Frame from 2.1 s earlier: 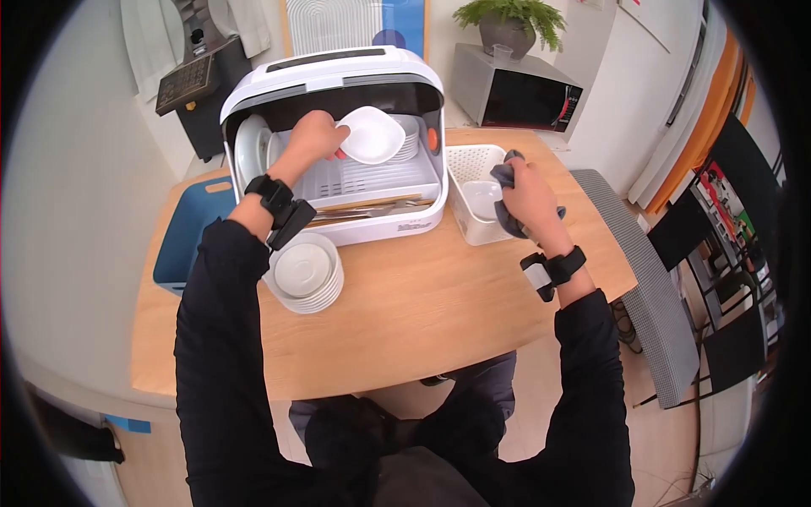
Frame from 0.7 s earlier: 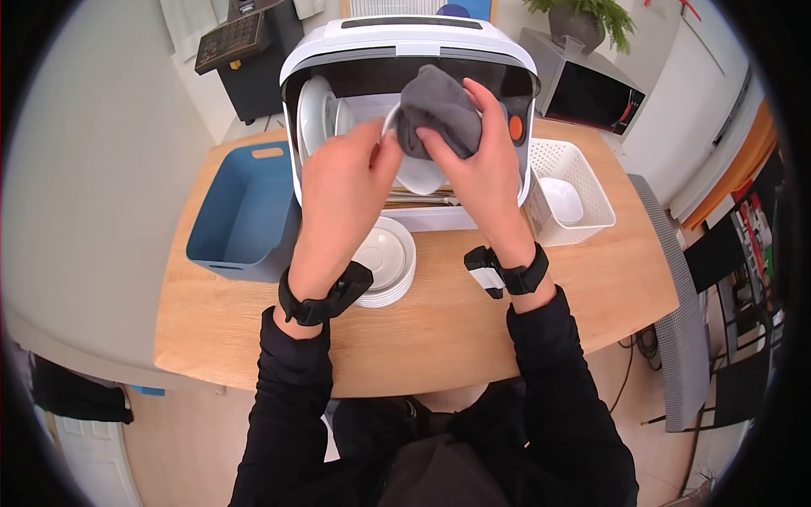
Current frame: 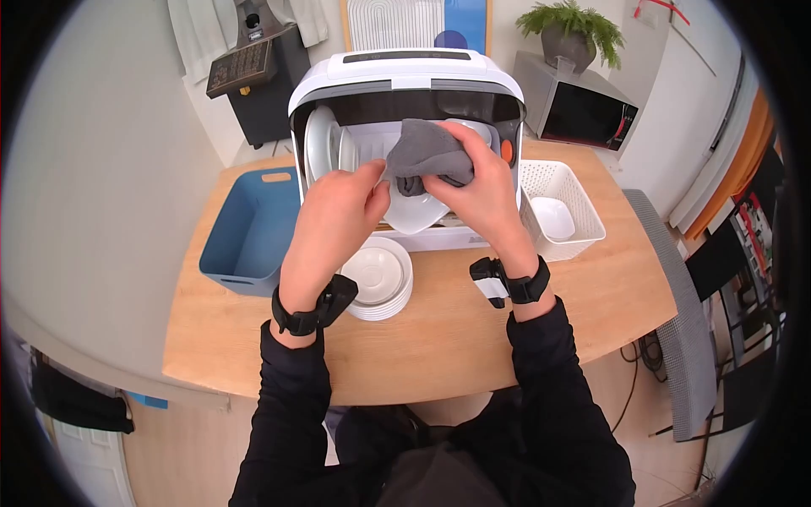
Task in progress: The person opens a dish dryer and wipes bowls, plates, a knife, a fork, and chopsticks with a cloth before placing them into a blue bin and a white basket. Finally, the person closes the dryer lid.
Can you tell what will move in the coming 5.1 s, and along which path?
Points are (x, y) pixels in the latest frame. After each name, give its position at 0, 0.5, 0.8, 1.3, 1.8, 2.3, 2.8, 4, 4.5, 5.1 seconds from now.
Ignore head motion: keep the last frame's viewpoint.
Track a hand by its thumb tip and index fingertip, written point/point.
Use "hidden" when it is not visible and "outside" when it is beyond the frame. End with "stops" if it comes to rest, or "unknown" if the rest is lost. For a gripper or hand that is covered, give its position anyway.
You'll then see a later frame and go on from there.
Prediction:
gray cloth: (427, 152) (437, 161) (454, 161) (452, 163) (432, 212) (450, 162) (483, 159) (467, 164) (451, 181) (454, 176)
small white bowl: (413, 203) (431, 203) (431, 198) (429, 186) (417, 188) (444, 225) (441, 191) (443, 204) (447, 225) (450, 219)
left hand: (386, 185)/(376, 174) (403, 174)/(397, 172) (395, 182)/(394, 194) (399, 179)/(397, 186) (391, 183)/(384, 188) (427, 195)/(431, 186) (420, 195)/(405, 185) (419, 194)/(403, 184) (418, 204)/(413, 189) (427, 192)/(412, 189)
right hand: (428, 176)/(438, 129) (436, 177)/(446, 163) (442, 162)/(455, 145) (456, 196)/(459, 152) (450, 221)/(429, 196) (459, 190)/(452, 148) (470, 164)/(480, 136) (464, 176)/(466, 147) (460, 195)/(459, 167) (464, 193)/(461, 159)

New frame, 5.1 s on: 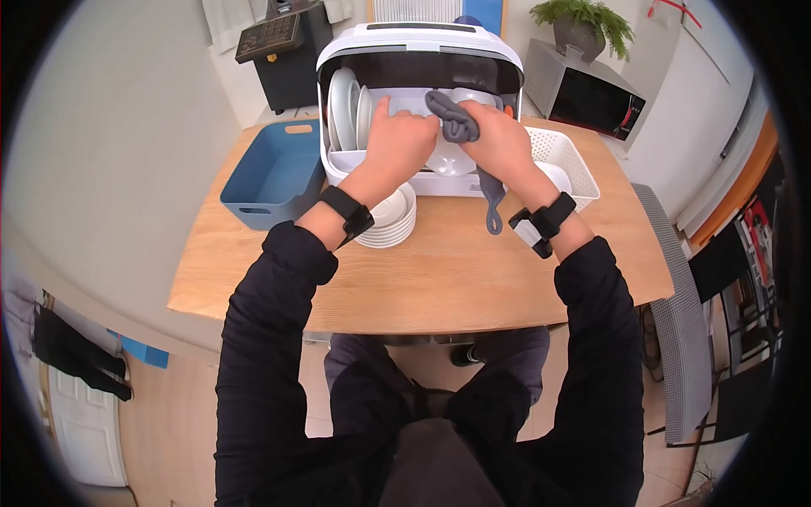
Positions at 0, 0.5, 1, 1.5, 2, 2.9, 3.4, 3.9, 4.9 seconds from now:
gray cloth: (455, 120) (497, 138) (494, 226) (488, 249) (497, 248) (480, 165) (480, 166) (505, 111) (424, 134)
small white bowl: (449, 152) (444, 98) (563, 155) (555, 173) stops
small white bowl: (475, 98) (475, 98) (475, 98) (475, 98) (475, 98) (475, 98) (469, 92) (436, 117) (416, 96)
left hand: (432, 134)/(418, 131) (416, 102)/(405, 95) (544, 140)/(547, 126) (541, 157)/(539, 161) (532, 166)/(532, 158) (445, 90)/(432, 91) (448, 87)/(444, 91) (412, 103)/(404, 98) (399, 98)/(395, 89)
right hand: (462, 135)/(461, 106) (480, 152)/(497, 136) (476, 180)/(484, 170) (473, 192)/(475, 189) (472, 188)/(474, 164) (485, 183)/(492, 162) (486, 181)/(491, 162) (493, 118)/(513, 93) (447, 151)/(420, 132)

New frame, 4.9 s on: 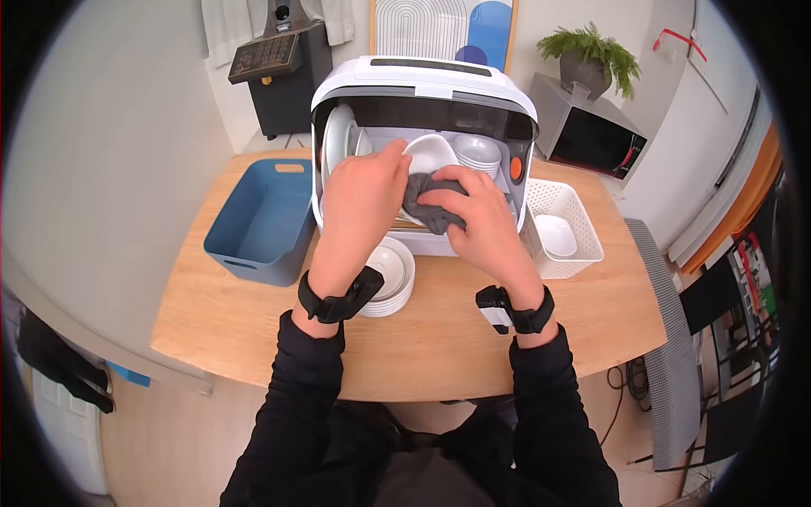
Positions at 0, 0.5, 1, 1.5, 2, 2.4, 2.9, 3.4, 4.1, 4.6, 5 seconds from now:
gray cloth: (432, 203) (476, 171) (463, 204) (453, 158) (473, 151) (477, 149) (460, 158) (471, 165) (566, 177) (610, 184) (627, 180)
small white bowl: (428, 162) (446, 218) (426, 167) (418, 184) (430, 163) (426, 163) (425, 175) (441, 178) (523, 196) (572, 213) (560, 229)
left hand: (408, 161)/(402, 149) (434, 179)/(441, 170) (394, 142)/(391, 134) (395, 163)/(387, 159) (401, 170)/(391, 152) (397, 161)/(393, 152) (405, 172)/(401, 152) (405, 163)/(405, 152) (493, 178)/(485, 169) (550, 199)/(552, 183) (541, 209)/(538, 210)
right hand: (456, 222)/(428, 202) (473, 203)/(468, 156) (444, 178)/(445, 157) (443, 190)/(461, 143) (460, 181)/(480, 138) (452, 181)/(478, 138) (450, 187)/(468, 147) (487, 153)/(457, 138) (583, 181)/(580, 154) (614, 194)/(611, 176) (633, 191)/(630, 173)

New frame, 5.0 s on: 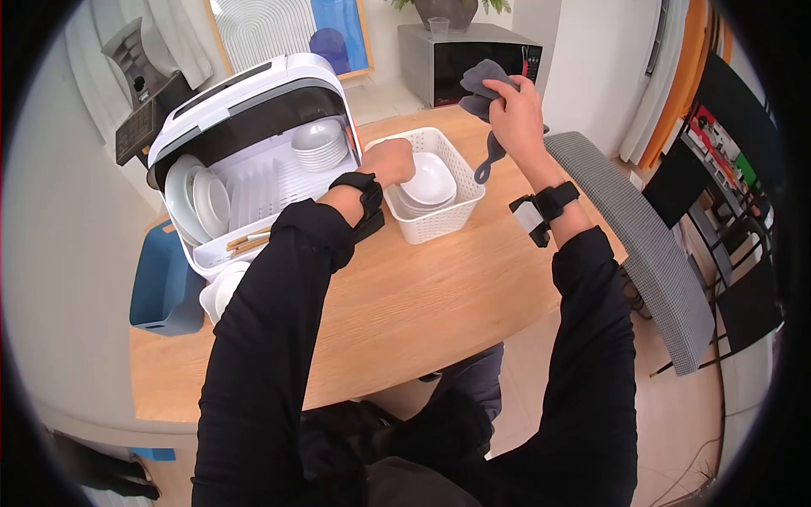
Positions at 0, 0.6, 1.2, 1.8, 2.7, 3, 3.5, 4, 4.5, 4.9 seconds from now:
gray cloth: (485, 91) (459, 111) (403, 134) (365, 155) (260, 166) (251, 189) (249, 197) (237, 175) (228, 227) (243, 203)
small white bowl: (427, 179) (429, 186) (414, 190) stops
small white bowl: (316, 136) (316, 136) (316, 136) (316, 135) (236, 203) (226, 218) (216, 225) (211, 207) (221, 250) (224, 227)
left hand: (398, 167)/(399, 168) (405, 174)/(406, 173) (303, 165)/(301, 166) (295, 143)/(291, 150) (223, 195)/(218, 181) (218, 209)/(214, 194) (209, 213)/(205, 195) (211, 206)/(200, 193) (215, 229)/(210, 220) (230, 232)/(225, 228)
right hand: (498, 101)/(486, 83) (479, 118)/(473, 81) (440, 127)/(420, 101) (384, 150)/(376, 146) (246, 193)/(263, 120) (241, 223)/(247, 160) (242, 219)/(235, 163) (236, 187)/(217, 148) (246, 218)/(208, 211) (247, 208)/(220, 177)

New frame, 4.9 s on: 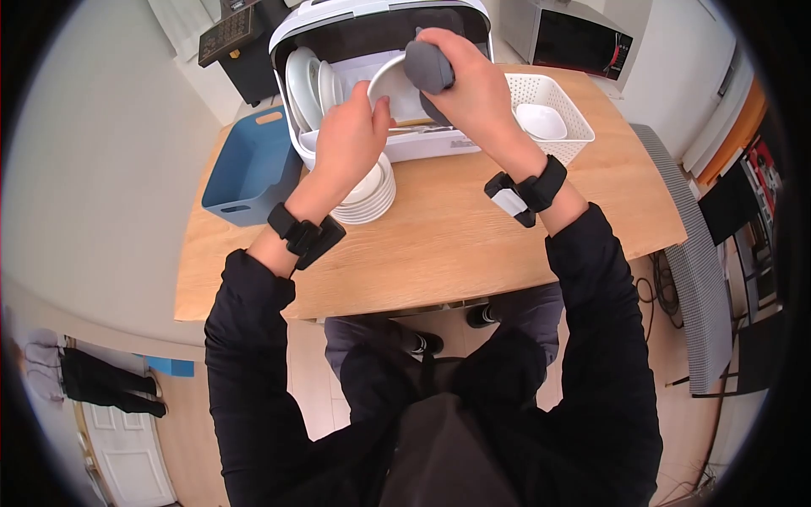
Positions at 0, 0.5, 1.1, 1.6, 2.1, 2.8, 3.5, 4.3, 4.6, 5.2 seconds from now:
gray cloth: (430, 71) (425, 70) (401, 103) (440, 82) (438, 95) (446, 78) (415, 91) (443, 114) (456, 93) (448, 108)
small white bowl: (398, 89) (389, 83) (382, 106) (398, 83) (402, 91) (384, 96) (397, 130) (398, 120) (414, 98) (407, 123)
left hand: (388, 102)/(378, 100) (380, 101)/(363, 93) (373, 115)/(368, 96) (398, 104)/(399, 98) (380, 113)/(373, 112) (342, 95)/(349, 80) (367, 83)/(372, 80) (368, 97)/(378, 73) (359, 89)/(354, 62) (408, 118)/(402, 106)
right hand: (426, 79)/(419, 40) (415, 73)/(415, 38) (416, 99)/(392, 84) (422, 81)/(435, 50) (426, 99)/(426, 73) (417, 80)/(441, 35) (386, 65)/(404, 51) (422, 55)/(406, 71) (433, 46)/(428, 48) (417, 87)/(426, 74)

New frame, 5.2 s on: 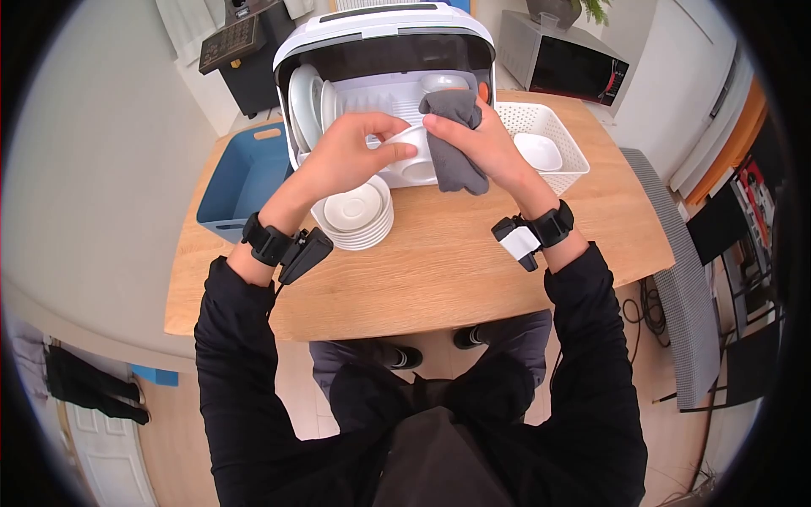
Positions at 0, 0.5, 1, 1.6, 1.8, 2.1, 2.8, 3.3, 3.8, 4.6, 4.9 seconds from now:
gray cloth: (454, 142) (429, 115) (408, 132) (493, 152) (504, 146) (523, 140) (589, 102) (568, 122) (614, 139) (600, 143) (585, 125)
small white bowl: (412, 155) (411, 137) (390, 133) (447, 134) (466, 137) (493, 152) (569, 155) (571, 149) (557, 122) (549, 148) (558, 140)
left hand: (414, 151)/(408, 137) (396, 162)/(401, 159) (384, 163)/(393, 163) (410, 165)/(419, 163) (430, 169)/(442, 168) (456, 157)/(457, 137) (528, 125)/(516, 117) (540, 122)/(531, 115) (523, 106)/(514, 101) (523, 135)/(514, 126) (511, 112)/(501, 110)
right hand: (426, 121)/(433, 105) (423, 120)/(433, 74) (421, 146)/(403, 123) (485, 136)/(478, 110) (485, 138)/(490, 107) (506, 142)/(504, 106) (579, 130)/(576, 112) (571, 146)/(562, 128) (620, 139)/(616, 118) (605, 144)/(600, 127) (591, 131)/(587, 98)

